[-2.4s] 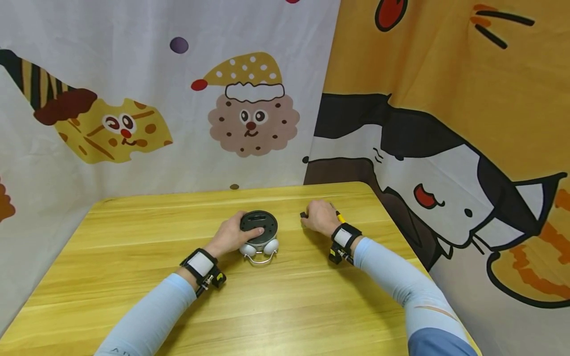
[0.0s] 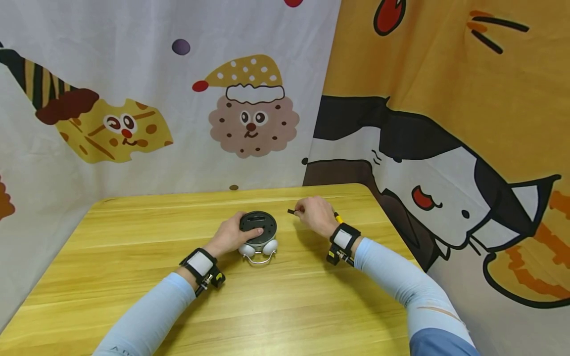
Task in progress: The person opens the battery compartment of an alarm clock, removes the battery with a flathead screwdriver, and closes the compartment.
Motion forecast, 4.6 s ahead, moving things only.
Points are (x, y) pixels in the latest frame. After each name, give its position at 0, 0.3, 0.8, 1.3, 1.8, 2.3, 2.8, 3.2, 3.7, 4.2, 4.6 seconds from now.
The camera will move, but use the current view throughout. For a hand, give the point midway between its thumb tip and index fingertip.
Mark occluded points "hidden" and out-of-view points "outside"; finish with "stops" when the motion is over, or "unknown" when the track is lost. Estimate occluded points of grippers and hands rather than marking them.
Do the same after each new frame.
small black battery cover: (292, 212) (289, 211) (283, 209) (274, 210) (266, 214) (258, 215) (254, 216) stops
right hand: (298, 213) (294, 212) (288, 211) (279, 210) (269, 213) (263, 215) (259, 215) stops

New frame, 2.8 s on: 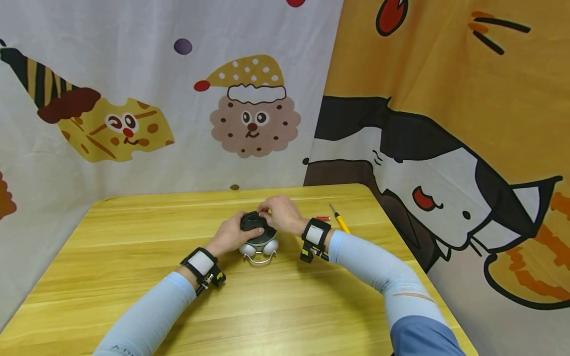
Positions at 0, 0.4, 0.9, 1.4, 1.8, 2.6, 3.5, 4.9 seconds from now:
left hand: (258, 224) (258, 224) (258, 224) (258, 223) (258, 224) (257, 224) (255, 223) (257, 243)
right hand: (260, 215) (258, 215) (257, 215) (256, 215) (256, 215) (257, 222) (261, 231) (273, 240)

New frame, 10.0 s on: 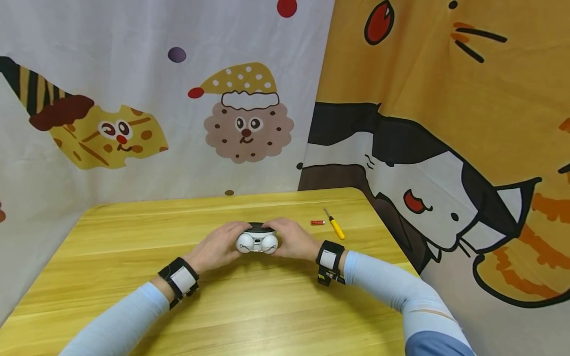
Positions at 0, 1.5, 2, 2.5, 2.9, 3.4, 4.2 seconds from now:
left hand: (250, 242) (251, 226) (249, 224) stops
right hand: (266, 243) (270, 227) (268, 225) stops

